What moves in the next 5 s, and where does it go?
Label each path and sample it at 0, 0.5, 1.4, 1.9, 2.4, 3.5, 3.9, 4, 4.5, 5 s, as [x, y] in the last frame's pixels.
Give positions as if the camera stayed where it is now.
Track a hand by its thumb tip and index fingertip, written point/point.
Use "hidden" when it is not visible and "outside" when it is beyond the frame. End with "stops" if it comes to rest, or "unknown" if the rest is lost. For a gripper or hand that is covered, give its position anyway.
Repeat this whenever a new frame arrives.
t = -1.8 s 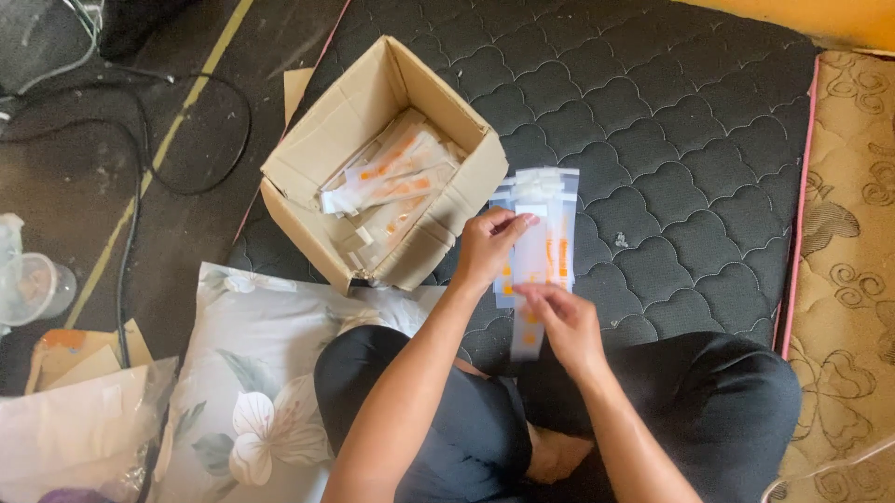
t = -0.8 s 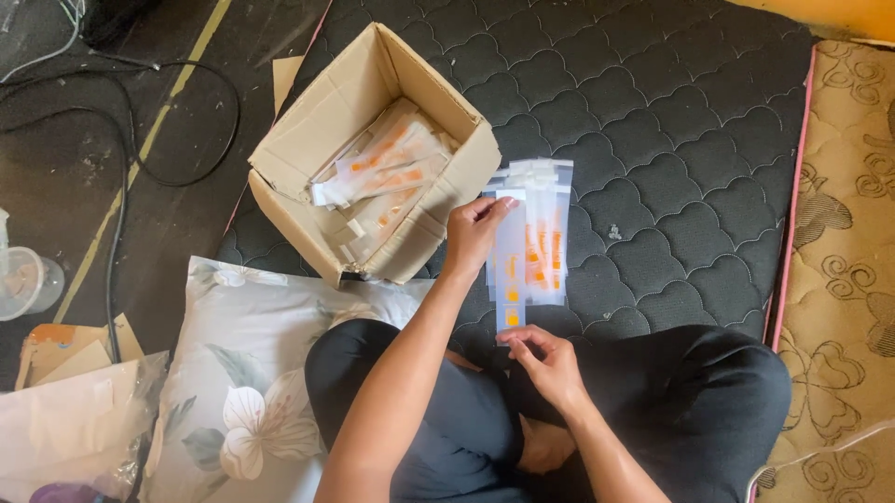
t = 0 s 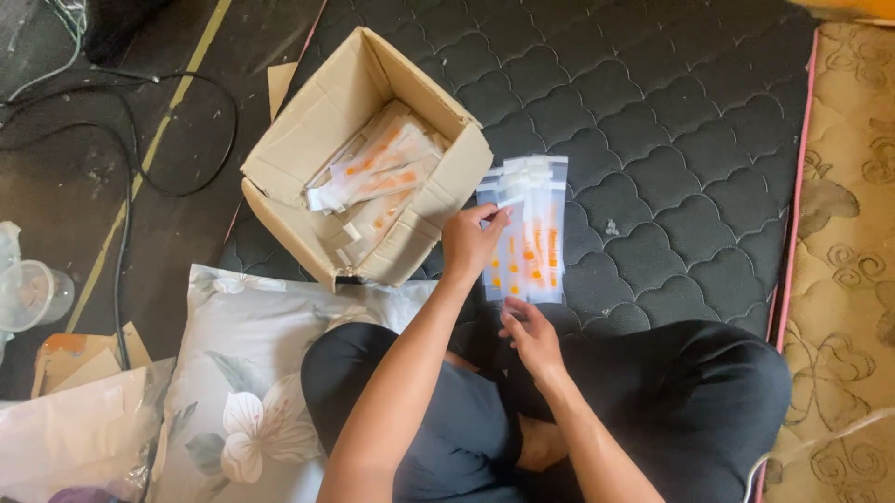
clear plastic sleeve with orange print: hidden hidden hidden hidden [352, 156] [585, 228] [540, 226] stops
left hand: [505, 213]/[506, 217] [513, 245]/[498, 206] [338, 185]/[346, 176] [348, 184]/[351, 181] [322, 137]/[335, 140] [501, 240]/[503, 228] [467, 228]/[470, 232] [465, 227]/[467, 231] stops
right hand: [505, 314]/[506, 300] [501, 309]/[516, 294] [357, 198]/[352, 188] [353, 203]/[357, 199] [349, 150]/[360, 153] [566, 222]/[570, 220] [601, 224]/[601, 222] stops

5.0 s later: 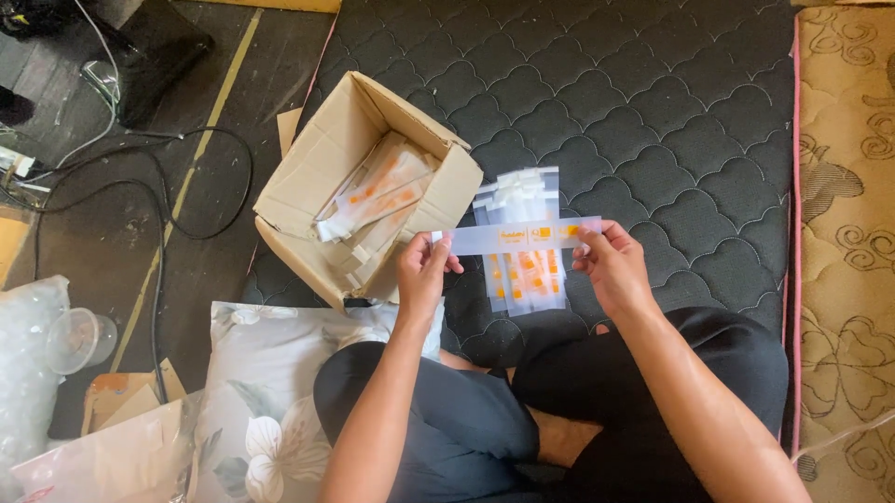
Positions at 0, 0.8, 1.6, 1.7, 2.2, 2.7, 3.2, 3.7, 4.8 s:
clear plastic sleeve with orange print: [517, 236] [514, 235] [535, 256] [537, 258] [500, 288] [498, 289] [497, 290] [498, 290] [533, 219]
left hand: [447, 240]/[454, 242] [442, 240]/[450, 239] [517, 261]/[514, 246] [522, 254]/[521, 244] [480, 226]/[481, 220] [476, 225]/[478, 220] [478, 224]/[479, 220] [478, 226]/[480, 220] [485, 232]/[480, 233]
right hand: [581, 229]/[582, 228] [571, 234]/[577, 229] [539, 252]/[542, 243] [536, 255]/[540, 245] [508, 305]/[511, 288] [506, 319]/[511, 309] [506, 321]/[510, 312] [505, 321]/[509, 312] [557, 244]/[546, 238]

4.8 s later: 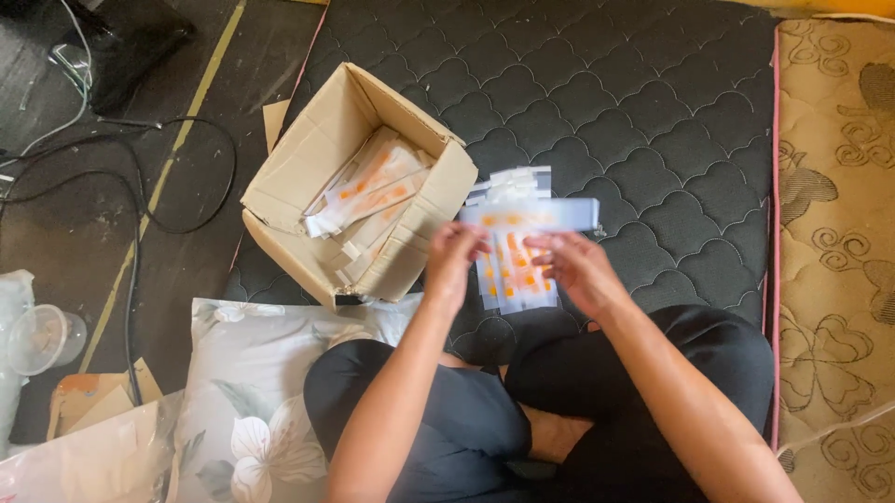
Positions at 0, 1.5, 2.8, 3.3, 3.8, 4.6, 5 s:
clear plastic sleeve with orange print: [529, 217] [535, 219] [545, 252] [508, 272] [489, 270] stops
left hand: [481, 229]/[476, 230] [459, 228]/[464, 231] [514, 270]/[523, 257] [484, 229]/[483, 228] [473, 218]/[471, 217] [483, 223]/[479, 217] [480, 222]/[475, 217]
right hand: [552, 242]/[540, 236] [591, 220]/[593, 220] [552, 238]/[555, 228] [506, 288]/[507, 274] [497, 346]/[489, 335] stops

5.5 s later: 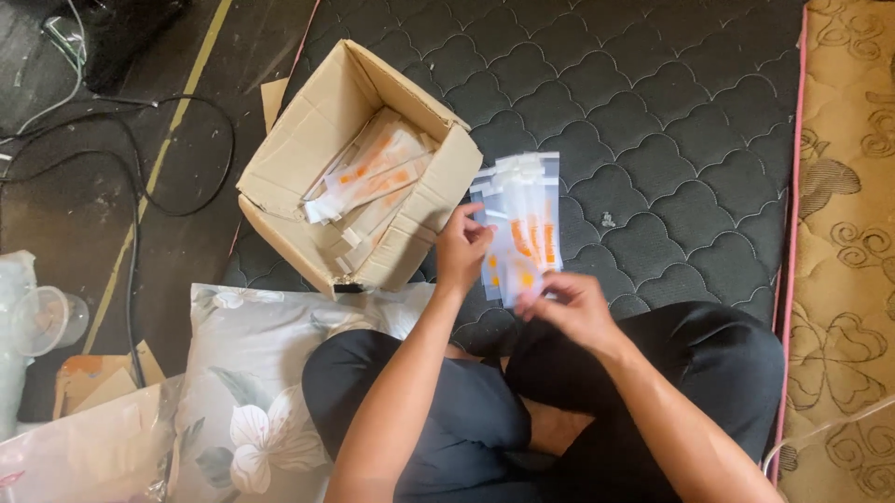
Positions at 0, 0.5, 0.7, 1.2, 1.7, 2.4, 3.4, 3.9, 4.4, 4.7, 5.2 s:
clear plastic sleeve with orange print: [509, 258] [536, 262] [531, 275] [501, 285] [492, 281] [493, 283] [550, 233] [565, 231] [542, 228] stops
left hand: [493, 229]/[482, 211] [512, 247]/[523, 230] [513, 240]/[515, 236] [483, 215]/[480, 215] [474, 213]/[473, 211] [476, 212]/[474, 211] [516, 241]/[513, 236] [494, 235]/[488, 231] [469, 235]/[469, 228] stops
right hand: [518, 305]/[522, 297] [582, 246]/[541, 251] [568, 248]/[526, 250] [510, 289]/[501, 305] [495, 327]/[494, 345] [497, 329]/[494, 346] [545, 252]/[545, 257] [581, 230]/[574, 232] [592, 224]/[591, 224] stops

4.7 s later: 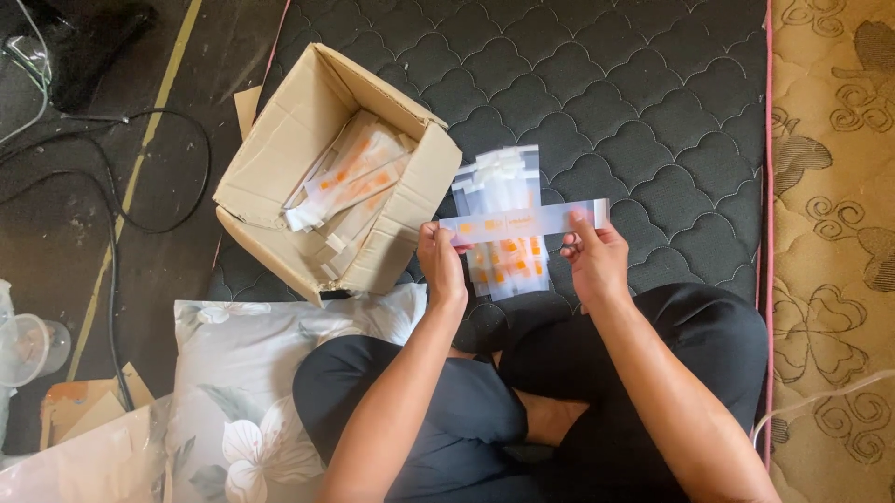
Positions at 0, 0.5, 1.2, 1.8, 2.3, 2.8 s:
clear plastic sleeve with orange print: [524, 222] [526, 221] [562, 225] [502, 272] [481, 259] [479, 259]
left hand: [450, 232]/[452, 229] [451, 231]/[448, 224] [498, 268]/[494, 257] [483, 229]/[483, 224] [463, 216]/[461, 214] [461, 216]/[458, 214]
right hand: [573, 214]/[574, 216] [575, 212]/[575, 215] [572, 213]/[575, 206] [497, 276]/[504, 273] [488, 339]/[484, 332] [488, 341]/[484, 332]

